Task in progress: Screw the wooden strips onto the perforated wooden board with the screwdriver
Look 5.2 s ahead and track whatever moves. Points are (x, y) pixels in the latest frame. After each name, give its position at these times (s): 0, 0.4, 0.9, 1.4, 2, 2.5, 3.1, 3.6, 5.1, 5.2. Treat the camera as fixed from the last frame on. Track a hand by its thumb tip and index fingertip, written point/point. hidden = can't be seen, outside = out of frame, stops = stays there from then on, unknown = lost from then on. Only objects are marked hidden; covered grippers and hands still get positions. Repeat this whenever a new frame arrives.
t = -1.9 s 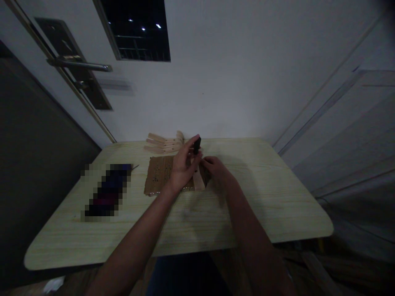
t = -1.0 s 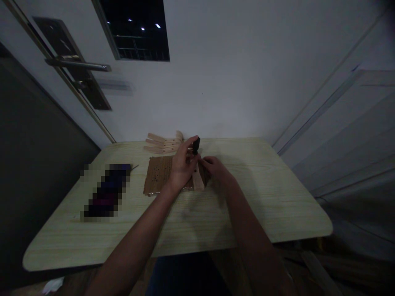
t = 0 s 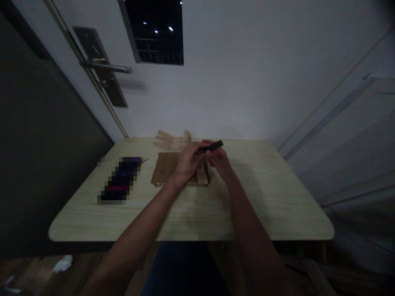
black-handled screwdriver: (211, 147) (219, 152) (222, 149) (221, 160) (217, 167) (219, 169) (209, 177) (214, 166) (202, 159) (201, 158)
brown perforated board: (177, 169) (186, 172) (190, 177) (195, 168) (190, 169) (191, 170) (192, 171) (193, 162) (191, 167) (191, 167)
joined wooden strips: (201, 171) (200, 165) (206, 176) (197, 174) (191, 177) (192, 177) (183, 175) (189, 168) stops
left hand: (209, 154)/(209, 147) (186, 155)/(190, 145) (181, 175)/(185, 165) (183, 160)/(181, 156) (159, 167)/(160, 156) (158, 161)/(163, 160) (172, 167)/(176, 162) (176, 165)/(176, 159) (187, 167)/(188, 167) (187, 166)/(189, 165)
right hand: (205, 150)/(203, 148) (208, 149)/(207, 151) (216, 143)/(214, 146) (218, 152)/(212, 156) (217, 160)/(209, 164) (217, 162)/(211, 164) (193, 195)/(200, 170) (200, 181)/(208, 160) (194, 158)/(194, 158) (193, 159)/(193, 159)

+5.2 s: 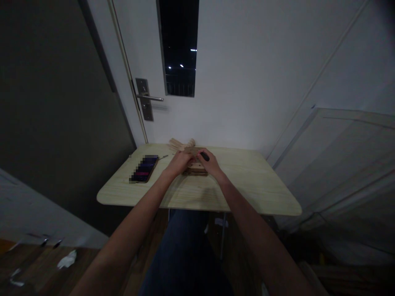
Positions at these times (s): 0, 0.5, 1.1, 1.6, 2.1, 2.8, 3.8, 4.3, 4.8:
black-handled screwdriver: (204, 155) (204, 155) (204, 156) (205, 152) (202, 147) (196, 148) (192, 149) stops
right hand: (198, 154)/(198, 155) (198, 155)/(198, 157) (198, 155)/(198, 156) (198, 151)/(198, 152) (194, 148)/(196, 152) (191, 154)/(192, 147) (191, 145)/(186, 141) stops

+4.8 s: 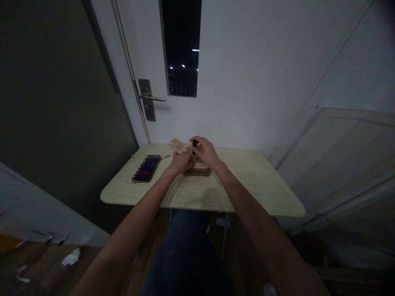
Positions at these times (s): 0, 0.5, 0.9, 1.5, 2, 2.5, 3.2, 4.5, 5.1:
left hand: (192, 164)/(191, 164) (192, 164)/(191, 164) (193, 163)/(191, 163) (193, 163)/(191, 164) (193, 163)/(191, 163) (192, 163)/(191, 164) (191, 166)/(187, 157) (192, 167)/(188, 162) (191, 168)/(188, 162)

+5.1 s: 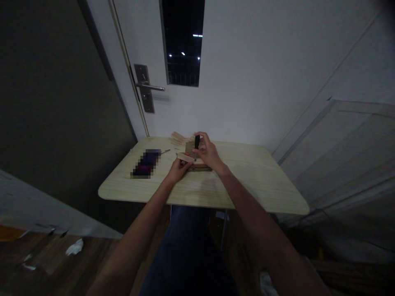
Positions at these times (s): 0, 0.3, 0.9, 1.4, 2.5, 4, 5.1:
right hand: (193, 150)/(195, 136) (192, 152)/(191, 138) stops

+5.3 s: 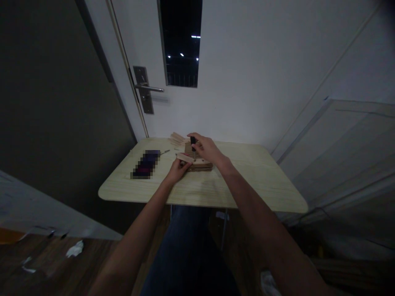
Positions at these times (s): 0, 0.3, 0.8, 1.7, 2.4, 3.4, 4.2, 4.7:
right hand: (195, 146)/(186, 137) (193, 146)/(190, 142) (197, 147)/(188, 138) (194, 148)/(187, 141) (194, 149)/(188, 140) (194, 149)/(186, 141) (193, 146)/(191, 141) (191, 141)/(195, 141)

